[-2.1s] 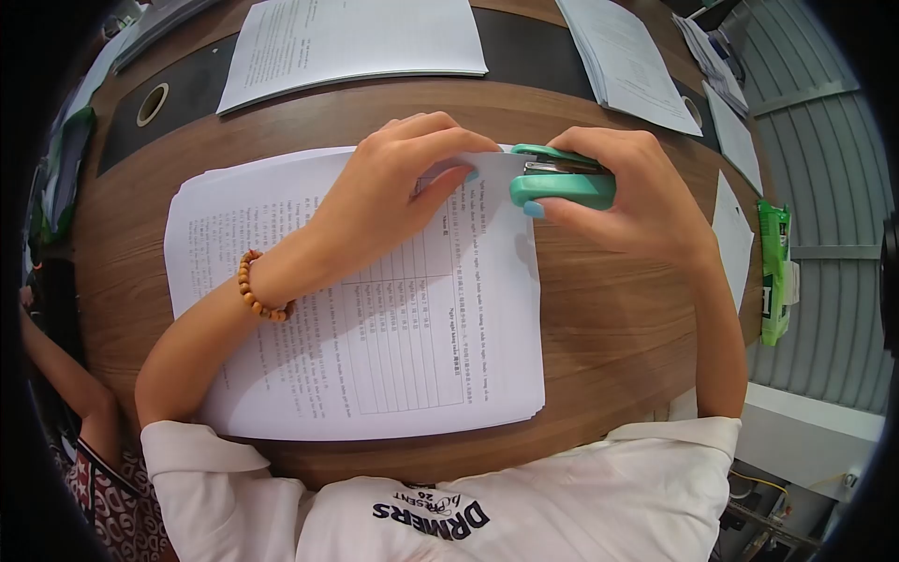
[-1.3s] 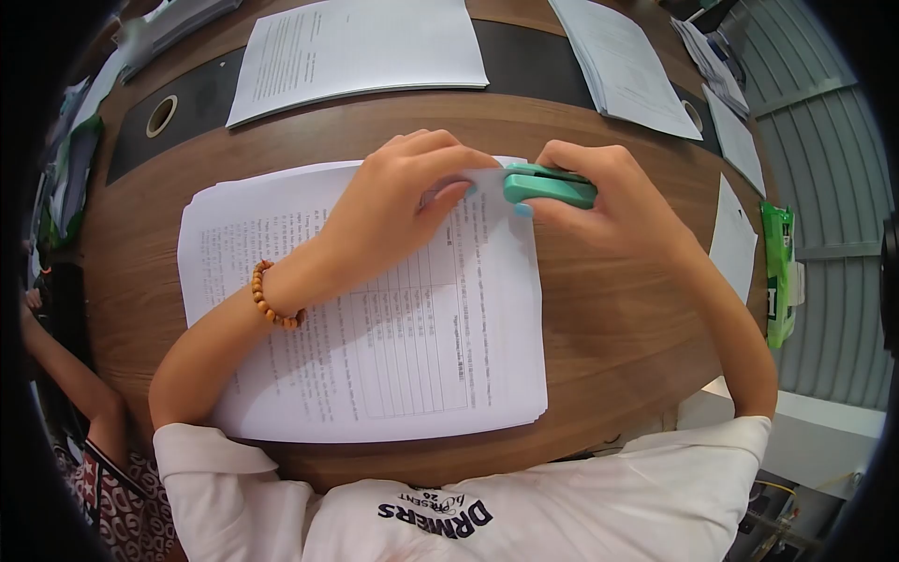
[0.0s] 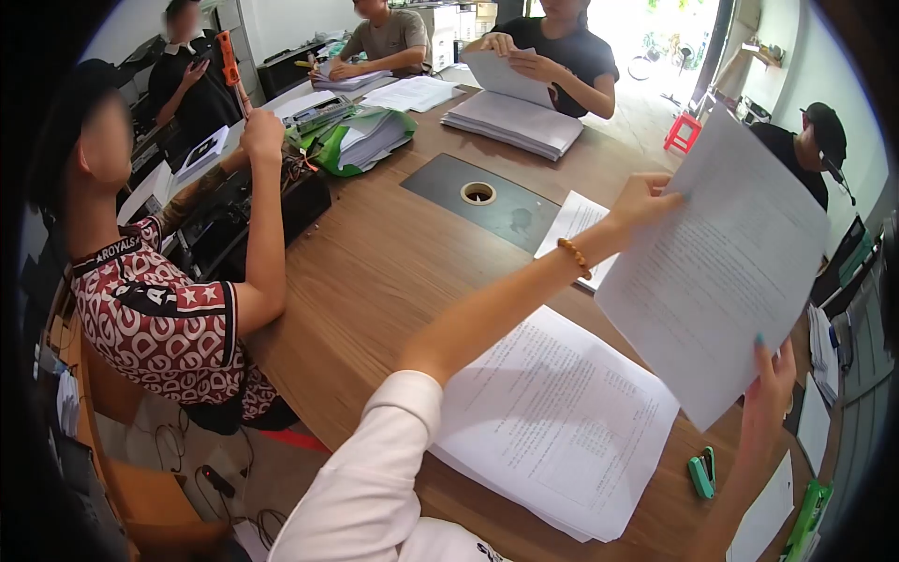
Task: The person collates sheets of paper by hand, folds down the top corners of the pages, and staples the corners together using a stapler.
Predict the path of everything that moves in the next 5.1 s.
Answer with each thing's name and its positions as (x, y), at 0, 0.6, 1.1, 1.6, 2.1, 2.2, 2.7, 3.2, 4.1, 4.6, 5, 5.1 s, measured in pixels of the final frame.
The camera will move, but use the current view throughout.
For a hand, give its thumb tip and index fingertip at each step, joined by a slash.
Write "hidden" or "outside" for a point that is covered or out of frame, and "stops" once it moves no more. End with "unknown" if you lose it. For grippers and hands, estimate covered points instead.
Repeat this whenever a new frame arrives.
thin stapled set of printed pages: (716, 267) (614, 246) (618, 252) (624, 256) stops
thick stack of printed sheets: (555, 419) (555, 419) (555, 419) (555, 419) (555, 419) (555, 419) (548, 415) (553, 413) (644, 320) (592, 339) (591, 336) (588, 347)
left hand: (690, 199)/(694, 189) (544, 218)/(546, 227) (544, 239)/(545, 237) (557, 237)/(552, 217) (633, 364)/(647, 340) (579, 305)/(582, 280) (488, 331)/(498, 310) (494, 338)/(496, 302) (490, 330)/(491, 324) (464, 321)/(465, 303) (466, 353)/(472, 347) (461, 350)/(464, 342)
right hand: (759, 340)/(770, 312) (641, 282)/(622, 265) (644, 299)/(632, 284) (713, 318)/(714, 302) (693, 448)/(689, 430) (696, 452)/(691, 431) (647, 468)/(659, 440) (664, 466)/(667, 441) (689, 421)/(715, 393) (665, 435)/(687, 413) stops

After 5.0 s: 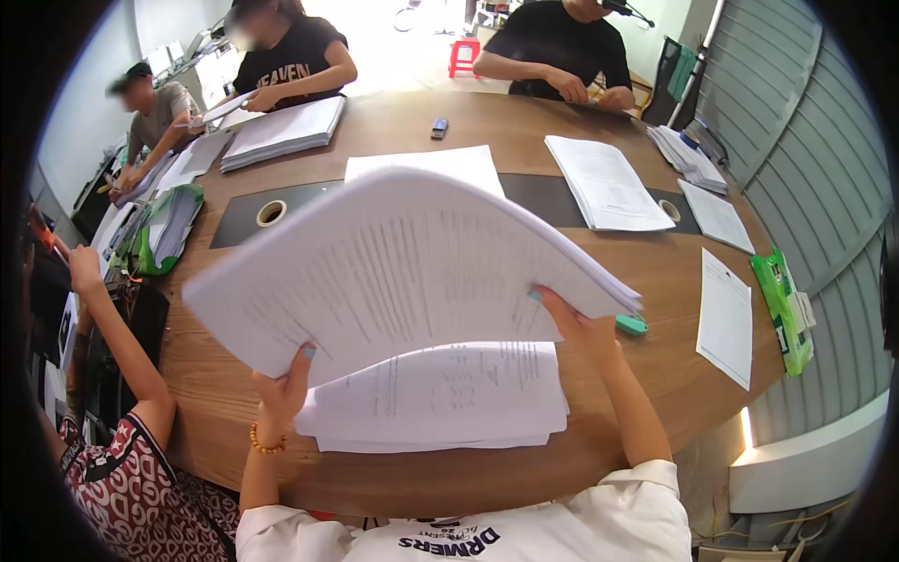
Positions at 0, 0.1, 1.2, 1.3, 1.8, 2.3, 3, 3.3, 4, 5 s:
thick stack of printed sheets: (414, 267) (417, 278) (420, 303) (410, 304) (446, 282) (456, 287) (447, 288) (455, 288) (461, 290) (426, 340)
left hand: (307, 349)/(308, 341) (302, 349)/(300, 341) (304, 364)/(289, 355) (312, 370)/(302, 360) (331, 359)/(316, 345) (324, 356)/(314, 342) (335, 348)/(327, 331) (339, 355)/(330, 335) (347, 362)/(332, 336) (328, 348)/(329, 335)
right hand: (528, 301)/(533, 280) (528, 301)/(534, 277) (568, 257)/(603, 209) (573, 260)/(595, 212) (574, 271)/(610, 222) (563, 300)/(590, 267) (565, 313)/(586, 283) (563, 318)/(582, 289) (564, 317)/(579, 291) (518, 340)/(516, 327)

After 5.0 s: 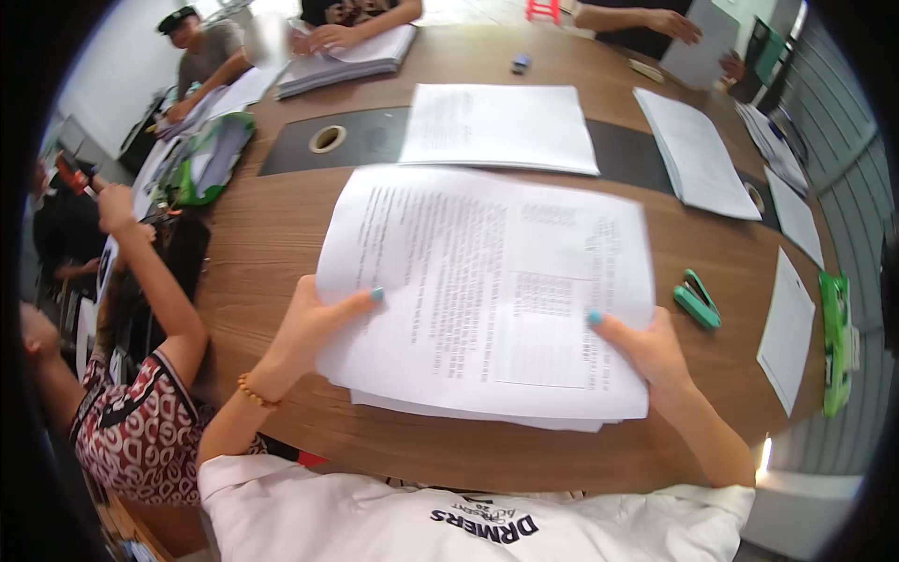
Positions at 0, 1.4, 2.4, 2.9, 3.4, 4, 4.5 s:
thick stack of printed sheets: (487, 292) (490, 315) (499, 313) stops
left hand: (374, 296)/(378, 279) (352, 280)/(355, 239) (397, 239)/(396, 171) (586, 263)/(604, 232) (592, 267)/(604, 235) (594, 269)/(606, 237) (575, 248)/(596, 200)
right hand: (596, 315)/(593, 298) (641, 315)/(628, 287) (618, 323)/(628, 286) (620, 309)/(632, 272) (615, 313)/(627, 270) (609, 317)/(627, 266) (619, 315)/(635, 267)

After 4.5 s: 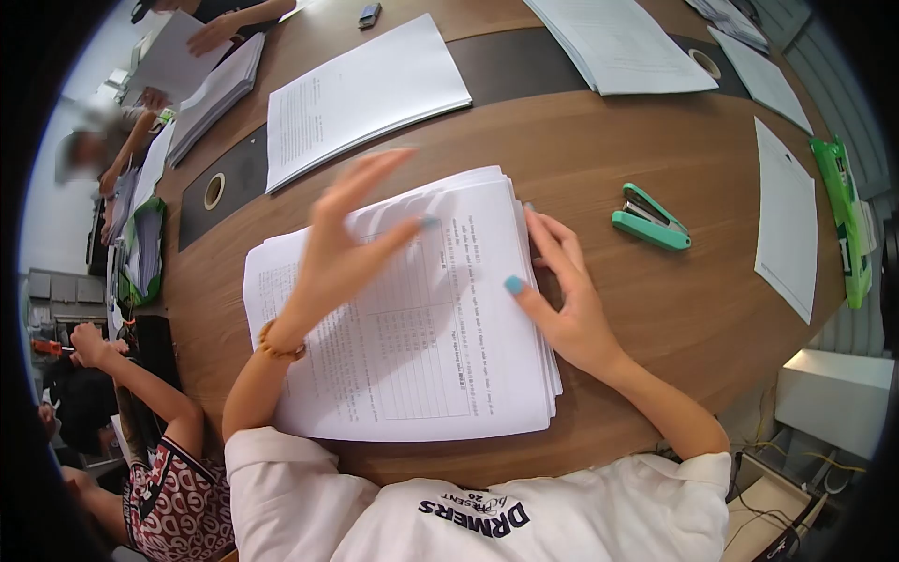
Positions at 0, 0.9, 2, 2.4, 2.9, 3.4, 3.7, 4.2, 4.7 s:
left hand: (417, 228)/(421, 158) (187, 290)/(230, 242) (459, 244)/(461, 190) (463, 241)/(465, 195) (461, 241)/(464, 193) (462, 250)/(463, 192) (460, 253)/(461, 195) (454, 248)/(463, 191) (384, 245)/(372, 173)
right hand: (512, 288)/(526, 213) (555, 139)/(509, 106) (512, 281)/(522, 215) stops

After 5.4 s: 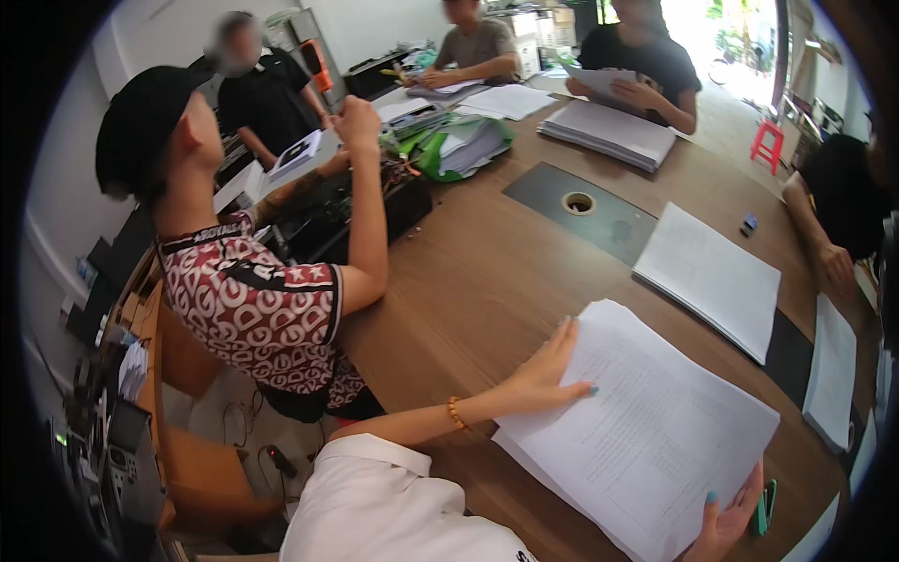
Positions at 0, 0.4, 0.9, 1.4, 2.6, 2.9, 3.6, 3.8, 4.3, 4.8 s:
thick stack of printed sheets: (642, 426) (641, 424) (681, 404) (738, 393) (692, 384) (700, 379) (692, 387) (698, 376) (722, 399) (680, 376)
left hand: (589, 390)/(569, 321) (591, 390)/(570, 323) (592, 357)/(588, 297) (611, 379)/(617, 364) (591, 384)/(604, 367) (584, 398)/(602, 378) (581, 395)/(597, 379) (583, 383)/(599, 364) (602, 415)/(635, 380) (561, 343)/(567, 330)
right hand: (707, 493)/(757, 455) (709, 484)/(743, 453) (743, 489)/(767, 476) (764, 472)/(782, 466) (717, 475)/(737, 456) (714, 475)/(733, 456) (712, 480)/(740, 454) (741, 470)/(763, 453) (761, 465)/(783, 453) (732, 466)/(749, 448)

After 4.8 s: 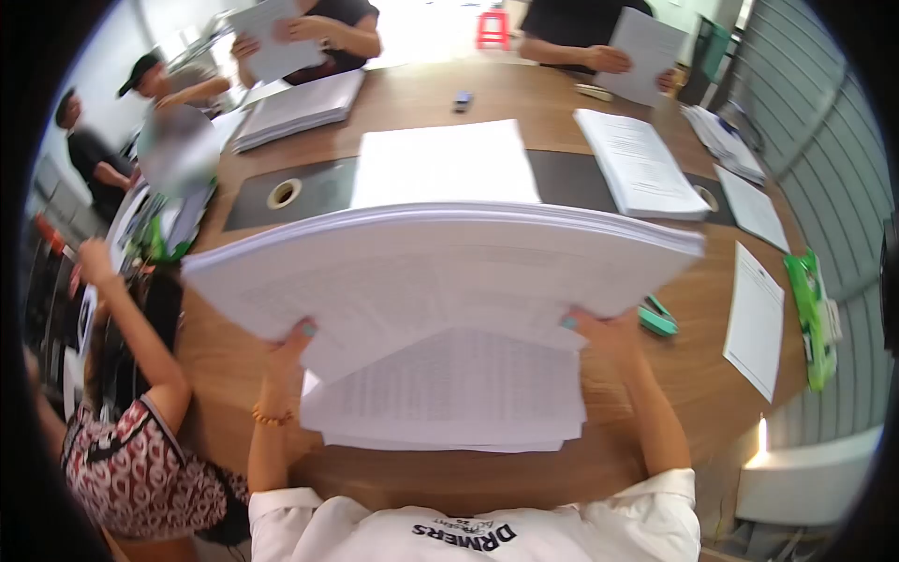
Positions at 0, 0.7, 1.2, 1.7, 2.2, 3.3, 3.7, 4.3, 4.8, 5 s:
thick stack of printed sheets: (444, 274) (439, 301) (444, 349) (456, 350) stops
left hand: (311, 328)/(310, 314) (284, 322)/(283, 290) (327, 359)/(327, 329) (331, 290)/(310, 267) (536, 302)/(546, 258) stops
right hand: (554, 315)/(559, 287) (552, 352)/(550, 322) (552, 377)/(558, 354) (578, 354)/(593, 343) (554, 333)/(572, 290) (564, 318)/(565, 274) (567, 318)/(569, 272) unknown

